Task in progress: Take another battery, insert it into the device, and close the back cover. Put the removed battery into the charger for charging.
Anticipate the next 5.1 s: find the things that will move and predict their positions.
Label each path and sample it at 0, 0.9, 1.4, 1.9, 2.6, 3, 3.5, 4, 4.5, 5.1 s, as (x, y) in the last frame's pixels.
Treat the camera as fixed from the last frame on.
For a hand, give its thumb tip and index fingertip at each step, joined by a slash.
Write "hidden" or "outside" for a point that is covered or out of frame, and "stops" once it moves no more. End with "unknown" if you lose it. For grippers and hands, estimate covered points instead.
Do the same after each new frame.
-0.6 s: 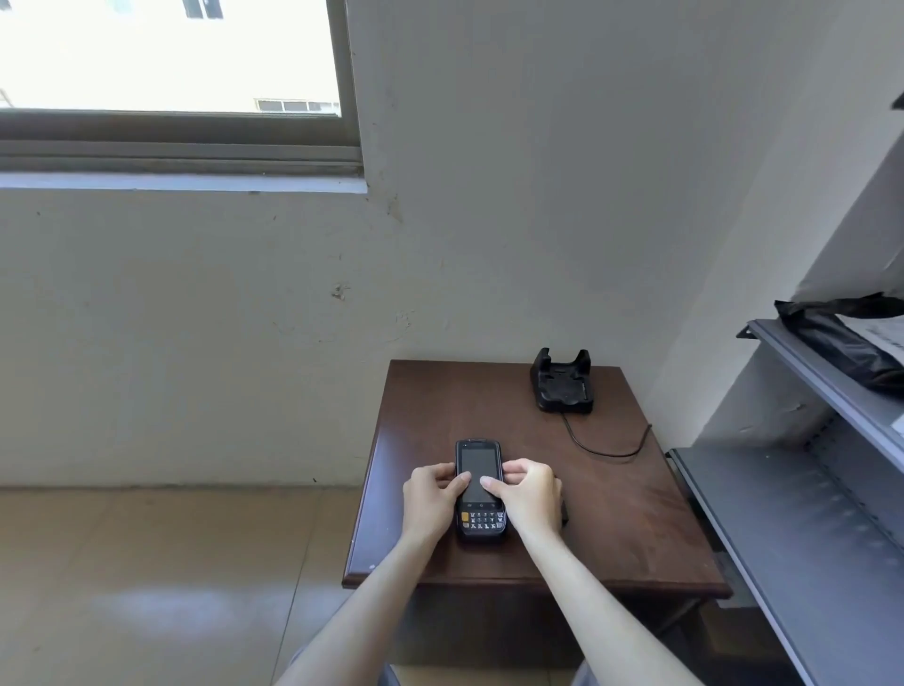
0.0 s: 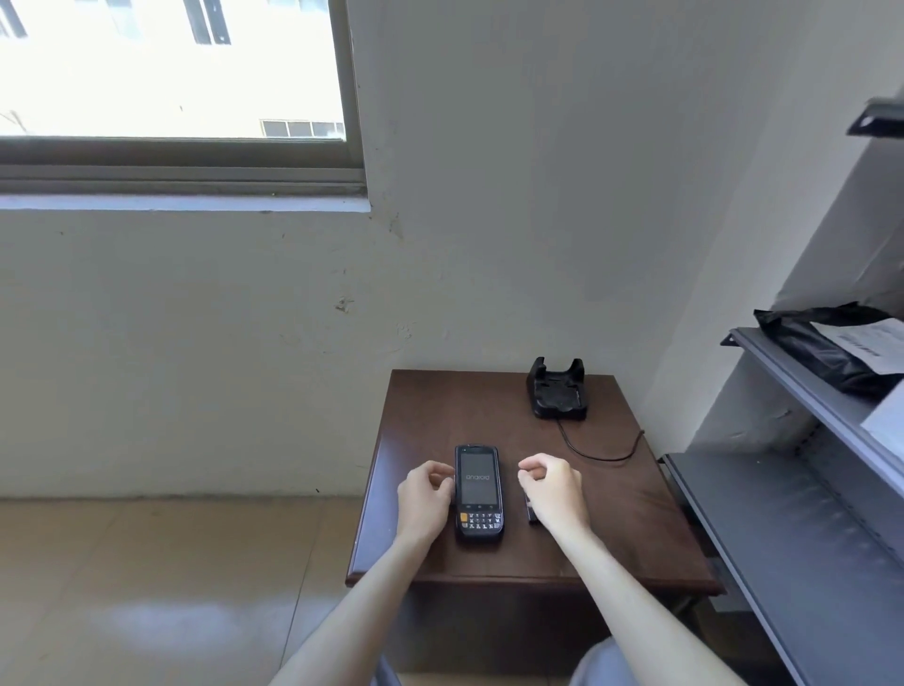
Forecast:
black rectangular battery with label: (535, 506) (531, 476) (497, 461) (505, 462) (533, 403) (558, 392) (564, 389) stops
left hand: (447, 482)/(454, 477) (455, 470)/(468, 461) (483, 478)/(487, 464) (498, 461)/(505, 445) (533, 412)/(531, 390) (545, 399)/(551, 380) (560, 401)/(563, 395) (560, 400)/(566, 388) (555, 412)/(558, 393) (555, 403)/(550, 386)
right hand: (527, 475)/(519, 471) (516, 470)/(543, 464) (484, 473)/(515, 449) (515, 456)/(514, 441) (559, 401)/(551, 400) (587, 400)/(582, 390) (584, 397)/(579, 389) (599, 398)/(586, 388) (589, 410)/(578, 391) (590, 401)/(580, 381)

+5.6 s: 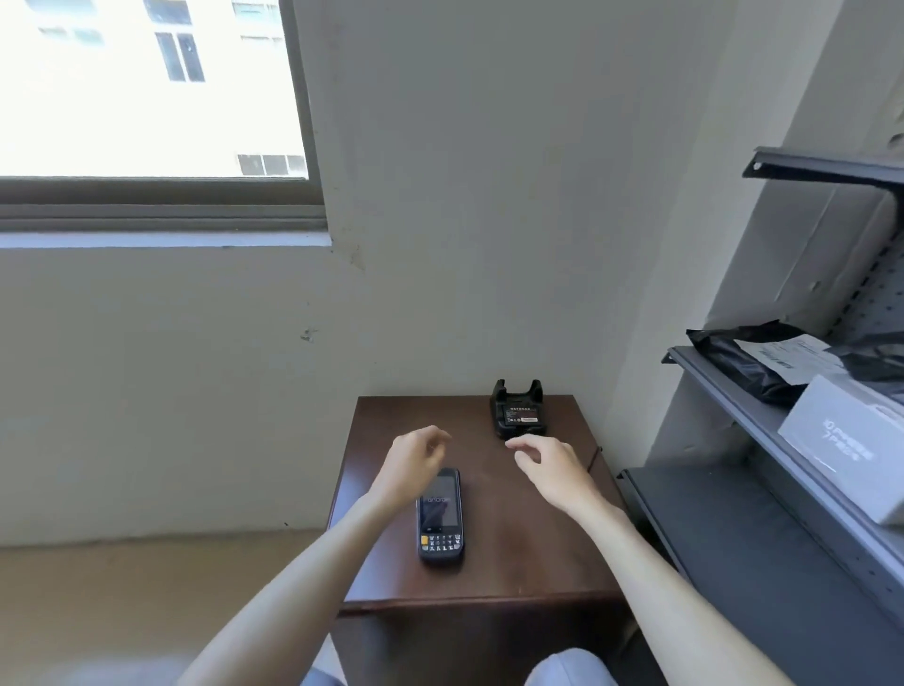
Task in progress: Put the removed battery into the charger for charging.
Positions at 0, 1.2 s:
left hand: (436, 445)/(449, 442) (413, 506)/(421, 487)
right hand: (521, 453)/(505, 446) (473, 507)/(465, 489)

